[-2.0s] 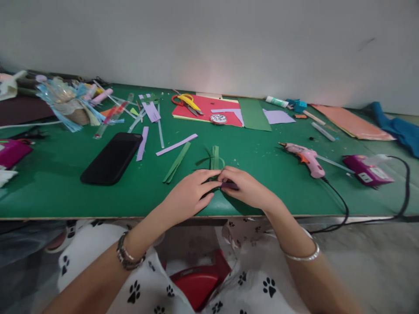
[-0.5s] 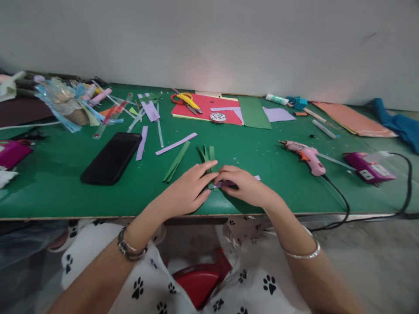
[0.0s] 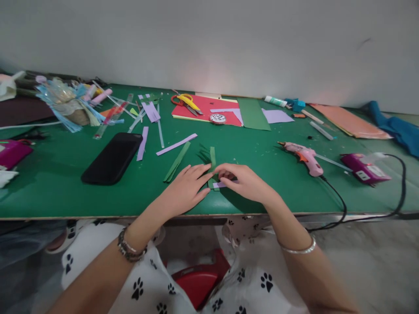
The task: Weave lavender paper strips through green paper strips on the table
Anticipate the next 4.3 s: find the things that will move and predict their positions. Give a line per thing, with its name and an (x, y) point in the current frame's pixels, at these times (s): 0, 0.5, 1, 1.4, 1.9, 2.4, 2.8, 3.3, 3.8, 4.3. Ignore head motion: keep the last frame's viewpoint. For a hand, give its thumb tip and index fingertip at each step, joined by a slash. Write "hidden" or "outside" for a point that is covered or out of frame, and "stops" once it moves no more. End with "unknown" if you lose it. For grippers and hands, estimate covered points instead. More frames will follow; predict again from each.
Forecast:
left hand: (209, 188)/(214, 175) (209, 188)/(216, 174) (209, 192)/(212, 176) (209, 207)/(212, 184) (207, 220)/(212, 188) (206, 220)/(211, 185) (207, 221)/(211, 186) (206, 220)/(211, 185) (207, 219)/(209, 184) (209, 215)/(208, 185)
right hand: (222, 179)/(213, 176) (218, 172)/(206, 166) (216, 172)/(204, 167) (218, 168)/(213, 169) (210, 162)/(209, 163) (209, 159)/(209, 160) (205, 154)/(203, 155) (215, 193)/(211, 175) (213, 183)/(210, 176) (215, 182)/(211, 180)

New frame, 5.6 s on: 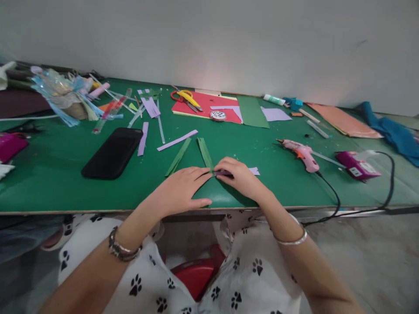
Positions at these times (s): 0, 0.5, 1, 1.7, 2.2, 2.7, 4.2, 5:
fringed green paper strip bundle: (205, 154) (206, 153) (205, 155) (208, 158) (211, 162) (211, 163) (212, 161) (207, 161)
lavender paper strips: (228, 173) (229, 173) (258, 165) (226, 149) (221, 146) (220, 148) (247, 134) (252, 166)
left hand: (211, 201)/(211, 175) (209, 175)/(211, 172) (208, 170)/(210, 173) (206, 163)/(207, 168) (205, 162)/(207, 166) (208, 162)/(210, 163) (206, 160)/(209, 160) (208, 181)/(206, 183)
right hand: (216, 175)/(213, 174) (217, 170)/(213, 174) (216, 168)/(217, 169) (212, 169)/(215, 169) (217, 162)/(215, 167) (217, 163)/(216, 168) (212, 159)/(212, 160) (216, 180)/(220, 185)

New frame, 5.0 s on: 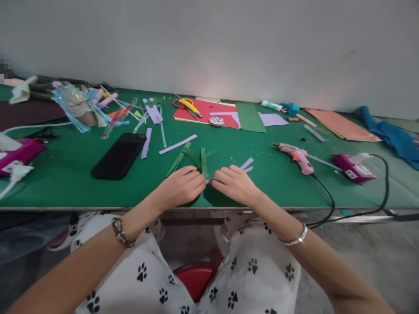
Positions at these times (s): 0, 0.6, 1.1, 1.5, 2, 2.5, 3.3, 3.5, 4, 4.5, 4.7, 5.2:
lavender paper strips: (244, 167) (223, 186) (223, 184) (222, 184) (221, 183) (220, 183) (219, 180) stops
left hand: (204, 181)/(203, 183) (208, 193)/(205, 189) (204, 190)/(205, 186) (204, 189)/(206, 186) (203, 185)/(205, 183) (199, 185)/(201, 181) (200, 186)/(203, 185) (200, 186)/(203, 178) (200, 187)/(203, 181) (199, 186)/(204, 181) (201, 182)/(201, 173) (201, 178)/(202, 176)
right hand: (211, 180)/(215, 185) (209, 193)/(209, 188) (208, 190)/(207, 185) (208, 187)/(207, 185) (207, 186)/(207, 184) (206, 185)/(206, 184) (207, 182)/(206, 182) (206, 185)/(205, 180) (206, 180)/(204, 180) stops

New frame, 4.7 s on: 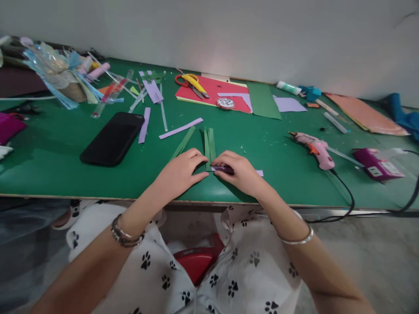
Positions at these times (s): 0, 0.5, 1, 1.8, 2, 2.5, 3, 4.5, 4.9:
fringed green paper strip bundle: (209, 147) (214, 147) (214, 145) (212, 145) (212, 145) (212, 145) (211, 145) (212, 157) (212, 157)
loose green paper strips: (183, 143) (183, 143) (183, 143) (183, 143) (183, 143) (183, 143) (183, 143) (183, 143) (172, 151)
left hand: (206, 173)/(207, 163) (207, 169)/(207, 166) (208, 168)/(210, 166) (206, 169)/(207, 168) (206, 169)/(209, 166) (206, 168)/(208, 167) (204, 169)/(207, 168) (190, 157)/(186, 147) (181, 152)/(176, 151)
right hand: (214, 170)/(212, 169) (214, 171)/(212, 170) (212, 170)/(213, 170) (214, 166)/(213, 167) (215, 169)/(213, 165) (214, 166)/(212, 167) (218, 167)/(216, 166) (196, 146)/(182, 145) (188, 139)/(184, 143)

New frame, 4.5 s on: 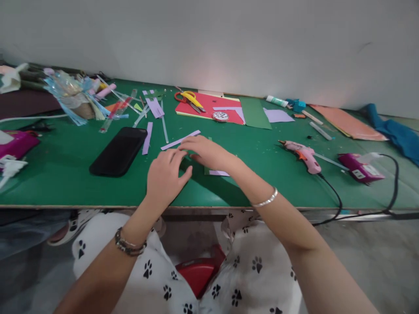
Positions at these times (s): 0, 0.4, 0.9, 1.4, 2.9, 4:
loose green paper strips: (185, 157) (175, 161) (190, 159) (226, 157) (245, 190) (259, 161)
left hand: (191, 166)/(187, 157) (182, 162)/(178, 161) (192, 156)/(187, 164) (218, 156)/(212, 168) (256, 168)/(240, 171) (239, 158)/(237, 152)
right hand: (196, 156)/(183, 155) (188, 150)/(185, 153) (200, 144)/(192, 145) (226, 153)/(219, 138) (236, 175)/(233, 160) (245, 148)/(236, 157)

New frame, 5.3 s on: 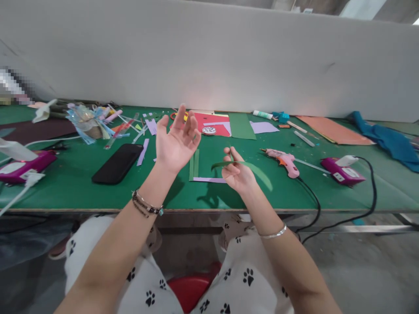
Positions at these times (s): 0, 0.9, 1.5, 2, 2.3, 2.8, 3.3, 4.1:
loose green paper strips: (241, 165) (221, 168) (233, 153) (213, 173) (218, 167) (222, 170) (262, 155) (264, 152)
single green paper strip: hidden hidden (202, 143) (198, 141) (199, 143) (204, 147) (207, 154) (212, 165)
left hand: (184, 115)/(200, 110) (220, 169)/(222, 166) (206, 145)/(210, 151) (206, 144)/(208, 150) (208, 148)/(208, 153) (212, 153)/(215, 157) (206, 187)/(207, 180) (203, 174)/(202, 179)
right hand: (230, 143)/(225, 152) (227, 148)/(222, 154) (230, 146)/(226, 157) (216, 177)/(211, 150) (225, 168)/(207, 162) (220, 163)/(208, 164) (257, 151)/(257, 151) (273, 147)/(265, 148)

